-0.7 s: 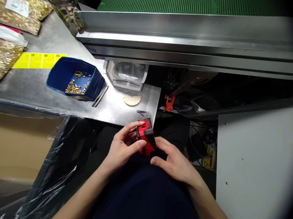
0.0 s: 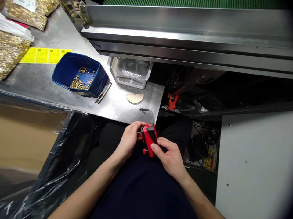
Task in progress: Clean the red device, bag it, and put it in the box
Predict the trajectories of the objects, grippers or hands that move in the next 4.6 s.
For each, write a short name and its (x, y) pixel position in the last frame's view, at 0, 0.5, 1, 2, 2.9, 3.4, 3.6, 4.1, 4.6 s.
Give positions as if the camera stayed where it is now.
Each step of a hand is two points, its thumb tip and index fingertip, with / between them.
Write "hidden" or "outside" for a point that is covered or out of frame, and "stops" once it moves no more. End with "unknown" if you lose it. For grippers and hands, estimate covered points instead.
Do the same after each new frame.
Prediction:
red and black device: (150, 139) (150, 134) (150, 136) (148, 155) (145, 148) (148, 139) (147, 137) (126, 142) (101, 154)
left hand: (143, 121)/(149, 123) (152, 145)/(147, 121) (152, 144)/(148, 119) (148, 170)/(141, 134) (128, 127)/(146, 126) (146, 154)/(141, 129) (143, 149)/(138, 127) (108, 154)/(136, 137) (70, 172)/(106, 130)
right hand: (152, 145)/(149, 150) (154, 133)/(147, 136) (156, 143)/(157, 129) (161, 150)/(161, 159) (143, 158)/(147, 165) (155, 129)/(157, 134) (155, 130)/(157, 134) (137, 147)/(132, 157) (133, 107)/(133, 99)

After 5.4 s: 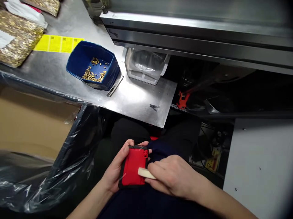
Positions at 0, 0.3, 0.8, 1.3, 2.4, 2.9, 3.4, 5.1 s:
red and black device: (134, 166) (137, 167) (136, 167) (134, 167) (132, 162) (124, 159) (121, 167) hidden
beige half-round sponge: (146, 173) (148, 173) (145, 172) (143, 170) (145, 153) (132, 107) (127, 97) (127, 97)
left hand: (128, 144)/(135, 144) (135, 146)/(143, 145) (134, 146)/(143, 144) (132, 145)/(141, 144) (129, 140)/(139, 143) (115, 138)/(130, 135) (109, 149)/(131, 142) unknown
right hand: (147, 179)/(152, 176) (149, 173)/(155, 172) (146, 175)/(148, 174) (143, 171)/(150, 172) (142, 161)/(150, 162) (128, 103)/(137, 100) (184, 103)/(177, 98) (180, 108)/(175, 103)

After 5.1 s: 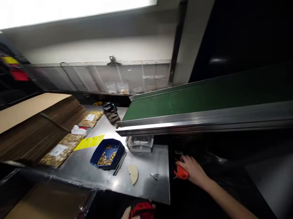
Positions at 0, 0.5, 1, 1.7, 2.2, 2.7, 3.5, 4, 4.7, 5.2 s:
red and black device: hidden (150, 192) (149, 188) (147, 183) (147, 183) (147, 183) (147, 183) (149, 184) outside (168, 211)
small clear plastic bag: hidden hidden hidden hidden (147, 152) (162, 198) (158, 215) (159, 215) (160, 215) (164, 203)
right hand: (183, 172)/(177, 166) (180, 156)/(181, 151) (178, 170)/(177, 171) (180, 205)/(179, 207) (172, 188)/(169, 189) (156, 190)/(159, 205) (157, 200)/(159, 202) (148, 190)/(147, 197) outside outside

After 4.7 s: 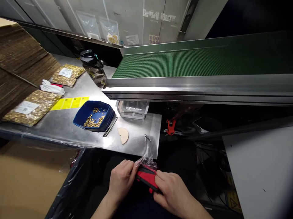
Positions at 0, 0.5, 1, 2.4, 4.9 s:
red and black device: (148, 177) (154, 166) (156, 162) (143, 170) (64, 168)
small clear plastic bag: (146, 168) (149, 160) (152, 156) (140, 171) (64, 168)
left hand: (137, 164)/(132, 176) (142, 165)/(142, 168) (142, 162)/(142, 167) (135, 167)/(135, 167) (42, 174)/(35, 170)
right hand: (157, 191)/(154, 188) (156, 175)/(154, 174) (158, 170)/(156, 169) (154, 175)/(153, 177) unknown

